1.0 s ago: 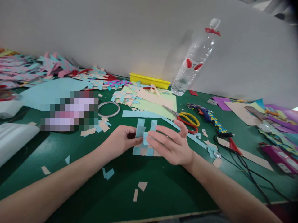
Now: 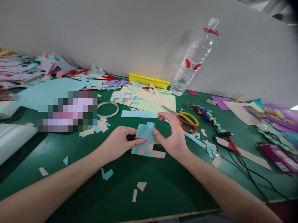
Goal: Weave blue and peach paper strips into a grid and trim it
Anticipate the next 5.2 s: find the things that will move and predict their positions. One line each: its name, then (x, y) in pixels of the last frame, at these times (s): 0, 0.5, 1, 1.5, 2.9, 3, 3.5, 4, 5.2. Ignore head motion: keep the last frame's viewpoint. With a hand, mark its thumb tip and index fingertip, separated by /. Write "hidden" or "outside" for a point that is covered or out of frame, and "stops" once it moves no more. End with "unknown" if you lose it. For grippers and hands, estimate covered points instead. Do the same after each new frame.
woven blue and peach paper grid: (145, 141) (145, 142) (143, 141) (144, 138) (141, 131) (141, 131) (145, 137) (146, 144) (145, 135)
left hand: (148, 140)/(147, 142) (148, 140)/(141, 147) (142, 139)/(138, 144) (144, 133)/(138, 143) (143, 129)/(137, 140) (143, 130)/(137, 140) (142, 132)/(134, 141) (146, 136)/(147, 125) (141, 130)/(138, 121)
right hand: (157, 129)/(158, 115) (156, 134)/(152, 120) (149, 142)/(145, 142) (152, 138)/(148, 137) (147, 144)/(142, 139) (147, 145)/(141, 140) (152, 131)/(156, 114) (148, 137)/(147, 138) (151, 129)/(147, 131)

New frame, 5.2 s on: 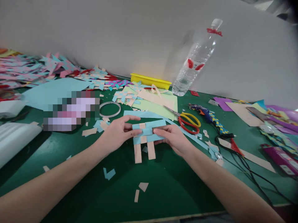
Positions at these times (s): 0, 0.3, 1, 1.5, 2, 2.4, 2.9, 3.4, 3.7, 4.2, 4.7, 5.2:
woven blue and peach paper grid: (147, 136) (147, 139) (147, 139) (147, 142) (146, 144) (147, 145) (146, 147) (146, 149) (149, 141) (147, 136) (147, 136) (147, 138)
left hand: (143, 131)/(140, 121) (145, 133)/(144, 124) (147, 137)/(146, 128) (146, 132)/(148, 130) (145, 134)/(147, 132) (146, 133)/(148, 133) (146, 133)/(146, 136) (145, 133)/(144, 140) (145, 130)/(146, 129) (145, 131)/(144, 128) (145, 131)/(145, 128) (146, 134)/(146, 126)
right hand: (154, 130)/(149, 131) (152, 135)/(149, 131) (151, 136)/(148, 135) (151, 137)/(149, 138) (150, 138)/(149, 138) (150, 137)/(149, 139) (149, 140)/(152, 143) (149, 141)/(153, 145) (152, 134)/(154, 139) (151, 134)/(150, 136) (152, 131)/(149, 132) (152, 134)/(149, 131)

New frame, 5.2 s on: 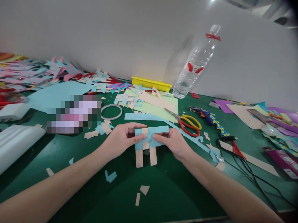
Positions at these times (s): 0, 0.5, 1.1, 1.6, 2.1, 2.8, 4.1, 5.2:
woven blue and peach paper grid: (148, 141) (148, 142) (148, 143) (152, 131) (150, 137) (148, 129) (146, 127) (146, 130)
left hand: (147, 136)/(147, 129) (147, 136)/(147, 131) (147, 137)/(147, 132) (146, 141)/(152, 137) (143, 139)/(147, 138) (145, 132)/(147, 131) (143, 131)/(144, 128) (144, 134)/(145, 134)
right hand: (153, 136)/(150, 134) (153, 137)/(150, 134) (153, 137)/(151, 136) (158, 129)/(156, 128) (159, 131)/(153, 136) (153, 139)/(150, 132) (157, 133)/(153, 140) (154, 138)/(151, 137)

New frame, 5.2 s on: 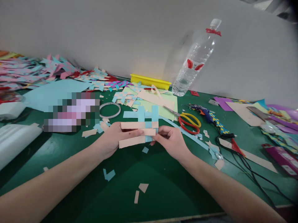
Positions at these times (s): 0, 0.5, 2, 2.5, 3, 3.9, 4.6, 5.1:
woven blue and peach paper grid: (144, 128) (144, 130) (147, 127) (147, 127) (155, 117) (142, 125) (144, 132) (148, 118)
left hand: (143, 132)/(144, 132) (143, 133)/(141, 137) (142, 133)/(143, 129) (142, 130)/(141, 128) (133, 124)/(133, 128) (143, 129)/(142, 131) (139, 134)/(135, 137) (126, 124)/(128, 135)
right hand: (152, 136)/(149, 135) (151, 135)/(151, 139) (155, 131)/(156, 138) (155, 130)/(157, 138) (161, 128)/(163, 131) (160, 129)/(165, 114) (151, 137)/(147, 136) (155, 128)/(154, 130)

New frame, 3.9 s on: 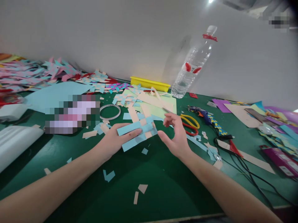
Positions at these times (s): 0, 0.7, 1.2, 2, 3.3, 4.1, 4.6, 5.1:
woven blue and peach paper grid: (141, 126) (144, 133) (148, 119) (124, 162) (125, 118) stops
scissors with red and yellow handles: (187, 123) (187, 123) (187, 123) (187, 123) (175, 114) (156, 131) (156, 130) (157, 128)
left hand: (142, 130)/(141, 132) (139, 135)/(134, 138) (126, 126)/(128, 136) (120, 157)/(126, 157) (123, 118)/(125, 118) (122, 118)/(124, 118) (125, 118)/(127, 119) (122, 118)/(124, 117)
right hand: (159, 130)/(164, 116) (150, 138)/(146, 137) (154, 129)/(154, 131) (138, 160)/(134, 156) (174, 122)/(181, 112) (159, 140)/(161, 123) (159, 137)/(161, 121) (161, 137)/(163, 121)

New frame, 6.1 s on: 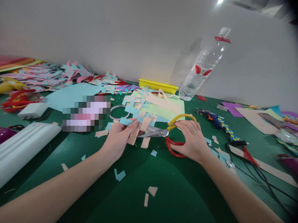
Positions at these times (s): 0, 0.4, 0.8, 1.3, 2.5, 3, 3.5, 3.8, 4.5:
scissors with red and yellow handles: (169, 133) (168, 133) (169, 132) (175, 128) (169, 133) (169, 133) (172, 129) (171, 131) (171, 131)
left hand: (138, 122)/(140, 120) (137, 123)/(138, 120) (137, 124)/(138, 120) (133, 121)/(135, 116) (140, 126)/(140, 121) (139, 126)/(141, 119) (138, 124)/(139, 119) stops
right hand: (171, 141)/(173, 125) (171, 141)/(172, 126) (173, 139)/(174, 126) (176, 136)/(178, 124) (172, 141)/(174, 126) (173, 140)/(174, 126) (176, 136)/(177, 124) stops

